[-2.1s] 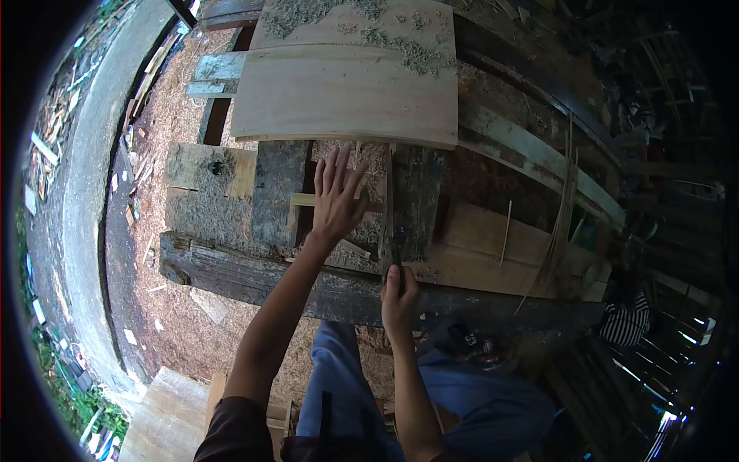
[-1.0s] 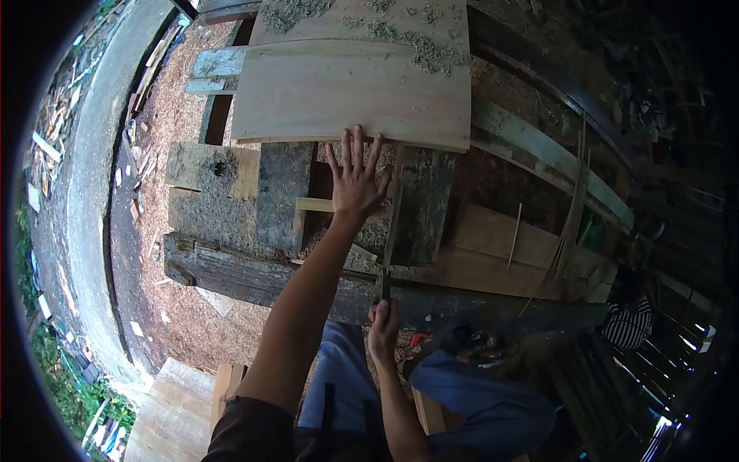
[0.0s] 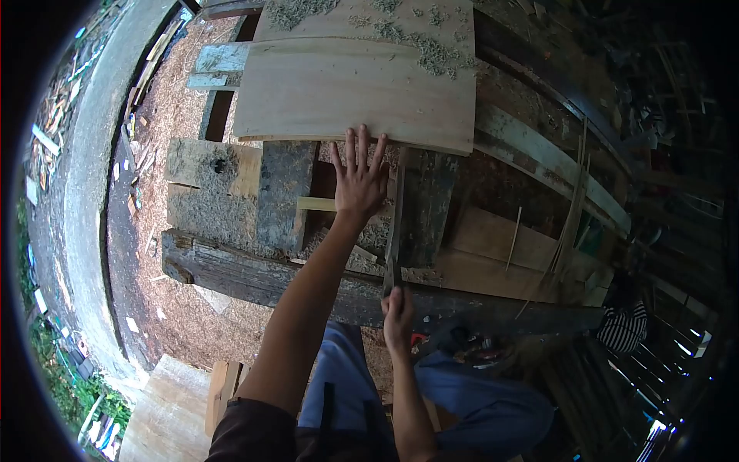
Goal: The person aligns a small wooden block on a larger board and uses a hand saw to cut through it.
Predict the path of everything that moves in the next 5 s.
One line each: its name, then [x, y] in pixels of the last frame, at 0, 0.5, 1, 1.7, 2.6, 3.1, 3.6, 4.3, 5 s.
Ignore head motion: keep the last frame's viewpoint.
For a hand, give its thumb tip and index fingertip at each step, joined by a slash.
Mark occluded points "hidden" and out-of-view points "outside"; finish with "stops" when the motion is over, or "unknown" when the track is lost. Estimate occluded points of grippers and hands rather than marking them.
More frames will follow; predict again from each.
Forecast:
right hand: [395, 291]/[386, 302] [396, 299]/[387, 306] [409, 297]/[402, 317] [416, 289]/[407, 304] [391, 306]/[384, 315] [391, 299]/[382, 314] [393, 304]/[384, 318] [388, 287]/[380, 300] [391, 279]/[383, 290]

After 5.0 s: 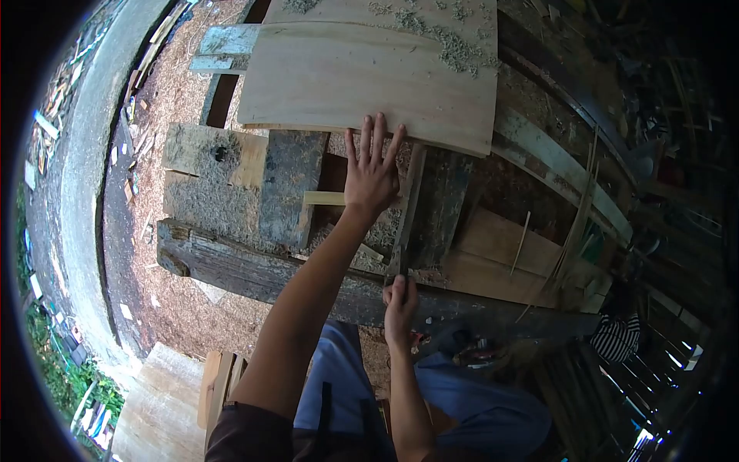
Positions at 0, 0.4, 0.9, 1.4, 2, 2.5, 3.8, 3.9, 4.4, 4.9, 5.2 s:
hand saw: [403, 231] [400, 242] [400, 246] [399, 247] [404, 235] [405, 244] [403, 243] [404, 247] [406, 232] [402, 256] [397, 258]
right hand: [399, 282]/[390, 293] [399, 289]/[389, 302] [391, 302]/[382, 312] [396, 296]/[388, 306] [404, 292]/[395, 305] [405, 298]/[395, 315] [404, 297]/[396, 314] [402, 300]/[394, 315] [404, 293]/[395, 303] [396, 311]/[388, 322] [392, 310]/[382, 321]

